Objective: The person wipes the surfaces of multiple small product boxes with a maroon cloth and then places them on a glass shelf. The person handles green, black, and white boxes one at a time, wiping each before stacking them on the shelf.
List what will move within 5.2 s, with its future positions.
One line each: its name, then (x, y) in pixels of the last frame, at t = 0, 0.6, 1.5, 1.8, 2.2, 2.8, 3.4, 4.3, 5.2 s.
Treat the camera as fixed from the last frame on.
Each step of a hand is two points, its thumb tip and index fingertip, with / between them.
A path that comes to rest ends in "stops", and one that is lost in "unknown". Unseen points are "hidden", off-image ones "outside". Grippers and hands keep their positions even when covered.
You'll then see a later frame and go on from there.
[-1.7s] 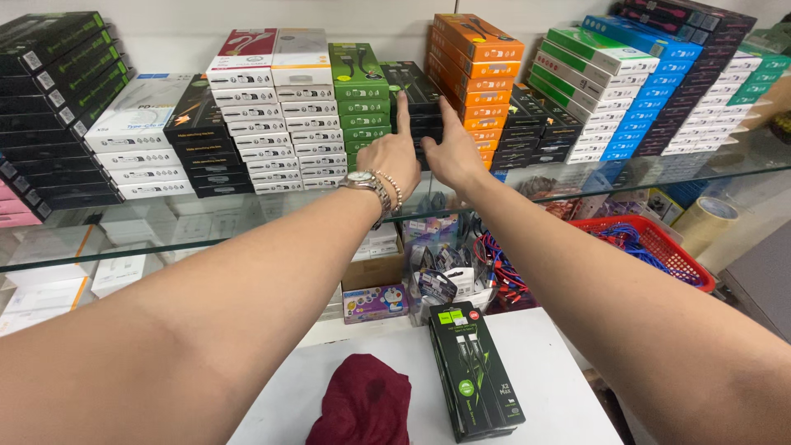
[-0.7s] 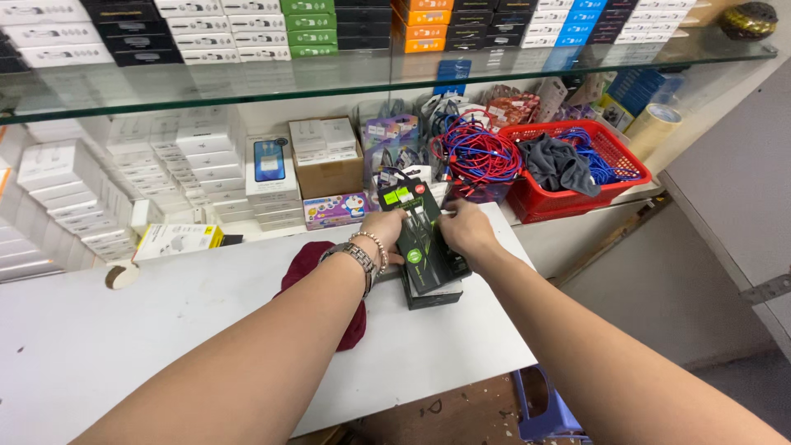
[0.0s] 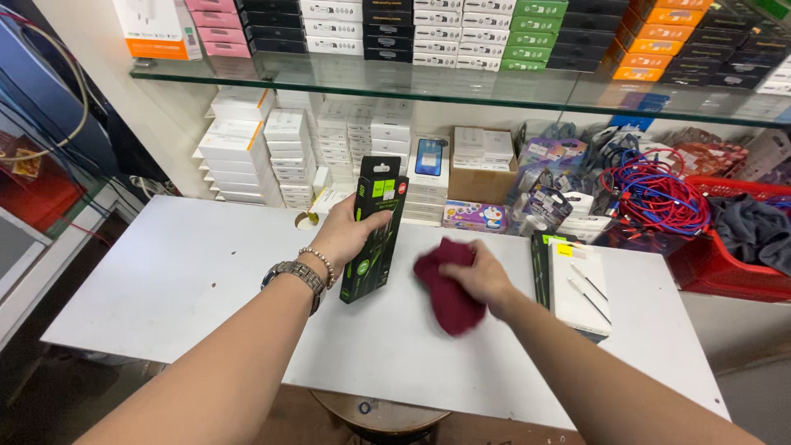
maroon cloth: (450, 286) (493, 190) (458, 203) (454, 251) (455, 261) (463, 298) stops
black and green cable box: (373, 231) (431, 238) (421, 239) (362, 197) (414, 218) (431, 234) (629, 58) outside outside
left hand: (389, 216)/(389, 204) (441, 207)/(442, 199) (394, 161)/(401, 170) (308, 175)/(325, 191) (380, 210)/(391, 209) (419, 206)/(415, 199) (559, 125)/(552, 109) outside/(588, 1) (603, 47)/outside
right hand: (431, 269)/(450, 243) (484, 163)/(502, 153) (438, 181)/(443, 169) (456, 211)/(463, 190) (461, 185)/(489, 170) (483, 234)/(460, 251) (625, 136)/(615, 111) (650, 2)/outside (641, 1)/outside

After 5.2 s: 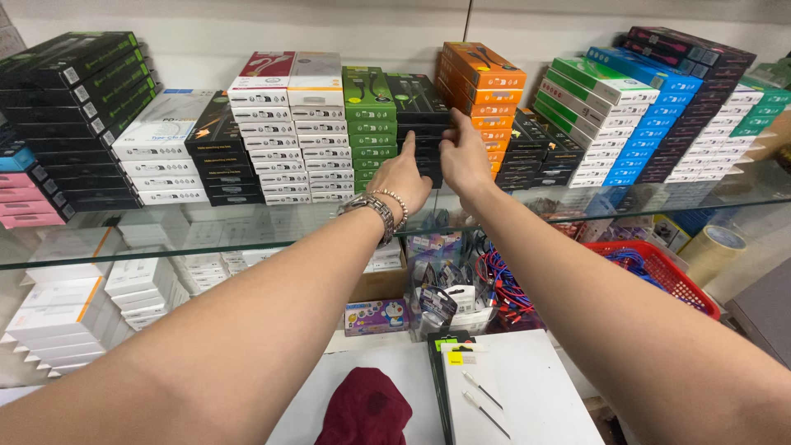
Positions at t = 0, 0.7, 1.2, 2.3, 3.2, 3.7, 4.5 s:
maroon cloth: (365, 409) (365, 409) (365, 409) (297, 335) (207, 384) (253, 349) (321, 335)
black and green cable box: (417, 99) hidden hidden (407, 118) stops
white cable box with yellow label: (480, 394) (480, 394) (485, 390) outside outside outside (279, 402)
left hand: (424, 183)/(406, 129) (449, 360)/(443, 371) (462, 373)/(457, 370) (298, 413)/(287, 356) (66, 440)/(135, 437) (169, 353)/(245, 333) (309, 374)/(303, 362)
right hand: (445, 140)/(453, 113) (496, 343)/(491, 344) (502, 385)/(503, 366) (261, 358)/(290, 328) outside/(206, 391) (219, 394)/(242, 350) (312, 342)/(320, 315)

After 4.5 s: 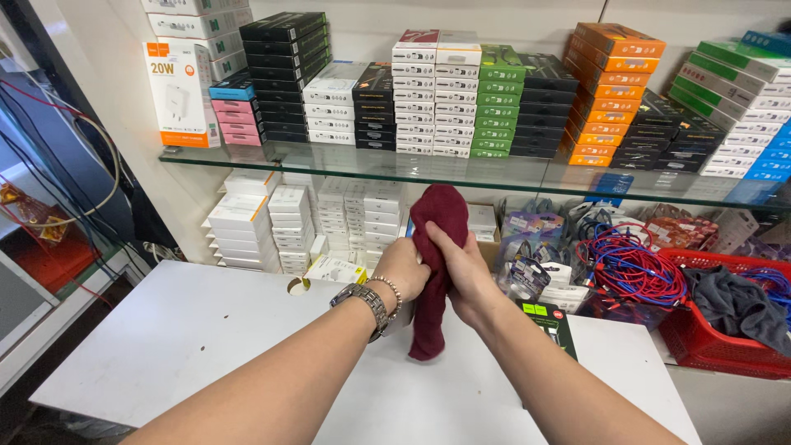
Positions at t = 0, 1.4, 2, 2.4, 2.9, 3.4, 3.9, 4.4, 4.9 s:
maroon cloth: (435, 253) (435, 289) (430, 291) (425, 310) (438, 352) stops
white cable box with yellow label: (408, 278) (404, 271) (390, 240) (345, 228) (399, 236) (502, 198) (560, 77) (552, 52) (552, 44)
left hand: (431, 266)/(426, 259) (381, 203)/(413, 217) (394, 229)/(389, 237) (350, 218)/(344, 223) (394, 245)/(377, 235) (472, 236)/(466, 219) (529, 116)/(520, 114) (535, 64)/(530, 52) (529, 113)/(540, 58)
right hand: (445, 228)/(448, 220) (427, 259)/(432, 253) (437, 243)/(426, 243) (417, 275)/(435, 260) (451, 276)/(437, 283) (517, 243)/(513, 231) (581, 116)/(582, 104) (580, 67)/(590, 61) (559, 88)/(565, 51)

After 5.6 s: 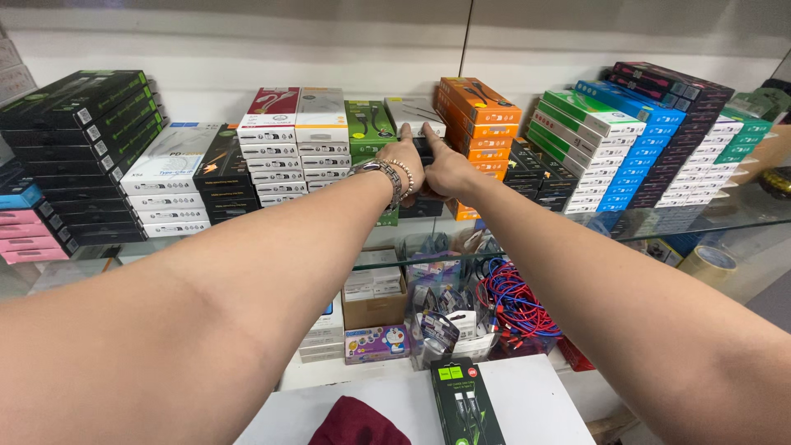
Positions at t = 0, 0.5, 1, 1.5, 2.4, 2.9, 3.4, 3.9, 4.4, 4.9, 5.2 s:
maroon cloth: (358, 425) (358, 425) (358, 425) (358, 425) (326, 353) (394, 318) (391, 303) (346, 317) (330, 368) (364, 324) (379, 322)
white cable box with yellow label: (414, 116) (415, 134) stops
black and green cable box: (465, 404) (465, 404) (465, 404) (439, 395) (252, 421) (320, 411) (314, 438) (291, 417) (242, 389) (303, 399) (322, 390)
left hand: (415, 184)/(403, 120) (448, 261)/(445, 234) (454, 400)/(450, 408) (427, 377)/(430, 384) (208, 383)/(258, 383) (339, 391)/(345, 381) (340, 439)/(345, 405) (273, 369)/(282, 365) (265, 353)/(183, 392) (288, 373)/(288, 358) (308, 366)/(309, 333)
right hand: (424, 173)/(430, 123) (457, 251)/(464, 231) (501, 401)/(501, 400) (465, 407)/(455, 381) (306, 405)/(335, 355) (377, 345)/(356, 339) (371, 343)/(368, 336) (308, 391)/(314, 357) outside/(311, 406) (344, 389)/(365, 354) (346, 377)/(345, 359)

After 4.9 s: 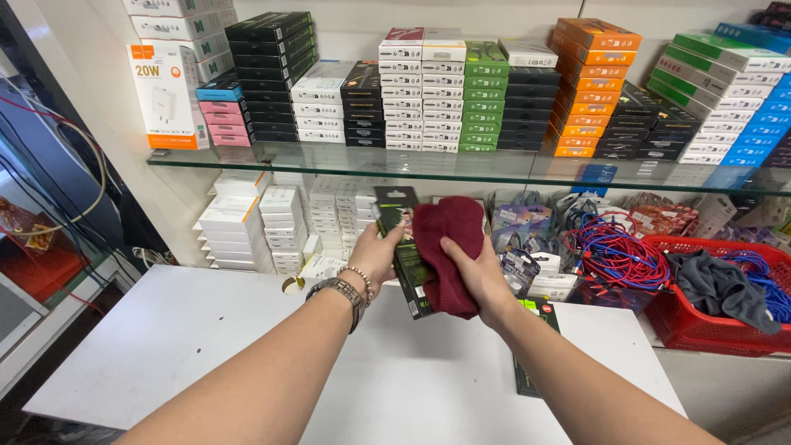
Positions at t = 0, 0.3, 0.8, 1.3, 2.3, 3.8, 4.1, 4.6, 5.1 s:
maroon cloth: (447, 251) (461, 251) (427, 289) (440, 358) stops
black and green cable box: (408, 252) (424, 244) (350, 245) (391, 253) (523, 62) (533, 29) (529, 42) stops
black and green cable box: (535, 340) (535, 340) (535, 340) (535, 340) (535, 340) (535, 340) (535, 340) (535, 340) (492, 306)
left hand: (401, 228)/(399, 225) (417, 222)/(417, 207) (370, 214)/(316, 244) (369, 227)/(369, 241) (495, 99)/(483, 88) (514, 56)/(510, 38) (532, 80)/(533, 65) (533, 296)/(523, 309) (495, 274)/(500, 292)
right hand: (443, 239)/(458, 231) (448, 225)/(444, 227) (413, 279)/(424, 251) (447, 281)/(429, 301) (542, 107)/(554, 94) (562, 55)/(557, 59) (564, 108)/(556, 108) (577, 297)/(574, 306) (523, 313)/(507, 308)

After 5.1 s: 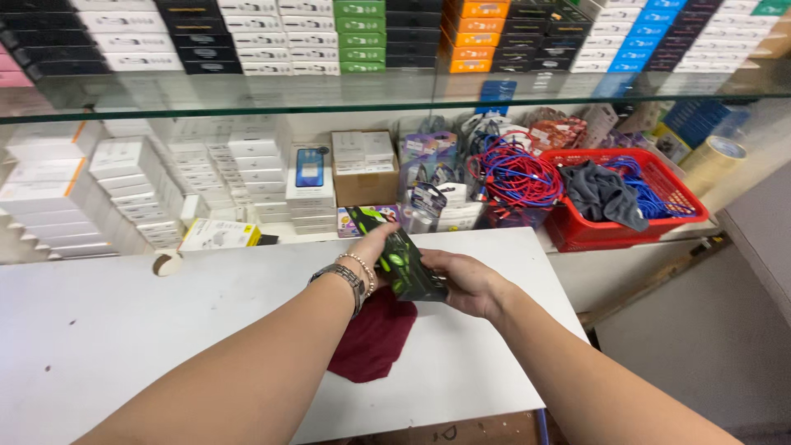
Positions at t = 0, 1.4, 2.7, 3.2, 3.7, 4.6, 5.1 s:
maroon cloth: (374, 336) (374, 219) (274, 217) (286, 189) (310, 214) (377, 328) (377, 328)
black and green cable box: (398, 255) (349, 253) (256, 235) (261, 278) (258, 235) (314, 223) (402, 45)
left hand: (398, 221)/(405, 239) (327, 175)/(370, 202) (219, 168)/(197, 177) (275, 216)/(268, 192) (229, 164)/(231, 164) (282, 181)/(258, 179) (380, 120)/(367, 98)
right hand: (428, 260)/(412, 256) (346, 222)/(367, 189) (237, 217)/(235, 224) (260, 156)/(271, 150) (276, 201)/(283, 191) (369, 242)/(359, 252) (440, 123)/(428, 100)

